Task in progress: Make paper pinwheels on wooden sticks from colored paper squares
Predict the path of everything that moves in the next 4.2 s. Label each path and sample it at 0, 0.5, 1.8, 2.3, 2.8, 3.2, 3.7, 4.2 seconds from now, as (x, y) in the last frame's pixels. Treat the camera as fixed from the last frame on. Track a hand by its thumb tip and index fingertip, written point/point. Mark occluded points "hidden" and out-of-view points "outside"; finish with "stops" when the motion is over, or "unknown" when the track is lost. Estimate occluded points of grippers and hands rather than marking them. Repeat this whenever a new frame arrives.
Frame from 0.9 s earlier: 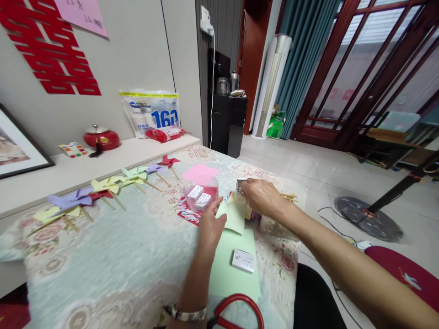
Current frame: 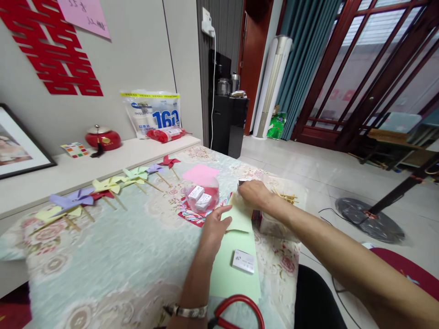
light green paper square: (239, 216) (241, 214) (240, 210) (241, 214) (222, 209) (191, 222) (188, 224) (187, 225)
stack of colored paper squares: (255, 217) (257, 217) (256, 214) (257, 212) (247, 211) (227, 218) stops
left hand: (234, 219)/(231, 205) (237, 220)/(234, 211) (236, 219)/(232, 204) (232, 212)/(233, 205) (211, 203)/(211, 197) (174, 223)/(174, 208) stops
right hand: (246, 195)/(244, 195) (246, 194)/(245, 196) (247, 195)/(245, 196) (246, 195)/(245, 196) (247, 196)/(244, 197) (229, 208)/(228, 210) (223, 207)/(228, 209) (227, 207)/(226, 204)

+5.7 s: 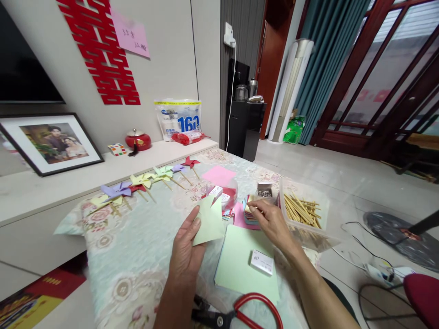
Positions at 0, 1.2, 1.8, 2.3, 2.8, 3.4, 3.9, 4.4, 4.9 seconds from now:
light green paper square: (209, 221) (232, 227) (226, 232) (221, 232) (228, 235) (223, 238) (223, 241) (229, 243) (237, 231)
stack of colored paper squares: (248, 215) (259, 208) stops
left hand: (203, 219)/(199, 207) (231, 226)/(216, 212) (230, 225)/(229, 218) (225, 224)/(221, 219) (231, 225)/(230, 220) (233, 224)/(232, 225) (232, 225)/(234, 227) (236, 228)/(234, 224) (217, 220)/(230, 219)
right hand: (251, 208)/(245, 209) (238, 224)/(242, 227) (243, 233)/(231, 229) (230, 248)/(227, 231) (234, 231)/(235, 234) (235, 233)/(237, 237) (235, 239)/(234, 236) (236, 240)/(235, 238) (243, 224)/(245, 224)

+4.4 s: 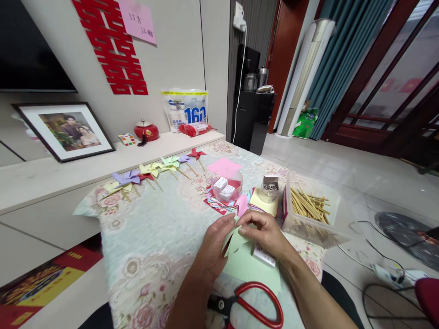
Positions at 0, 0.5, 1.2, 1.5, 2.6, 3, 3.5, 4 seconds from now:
light green paper square: (232, 232) (241, 222) (243, 223) (243, 223) (241, 223) (241, 223) (238, 222) (231, 217)
left hand: (239, 218)/(238, 215) (220, 210)/(234, 209) (246, 227)/(239, 212) (250, 231)/(240, 212) (246, 226)/(238, 208) (243, 222)/(237, 210) (238, 219)/(233, 210) (235, 214)/(228, 214)
right hand: (239, 230)/(238, 228) (247, 215)/(249, 216) (248, 216)/(247, 213) (249, 215)/(246, 211) (246, 215)/(250, 221) (248, 216)/(249, 221) (242, 220)/(247, 227) (238, 225)/(244, 229)

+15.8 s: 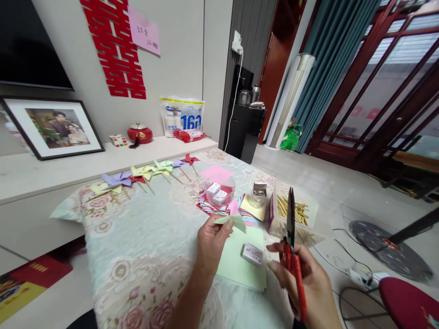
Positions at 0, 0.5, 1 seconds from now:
light green paper square: (232, 222) (239, 228) (236, 233)
red-handled scissors: (290, 249) (260, 225) (258, 226)
left hand: (235, 221)/(230, 221) (241, 228)/(241, 231) (233, 219)/(248, 227)
right hand: (268, 265)/(273, 253) (251, 232)/(254, 224) (251, 232)/(250, 224)

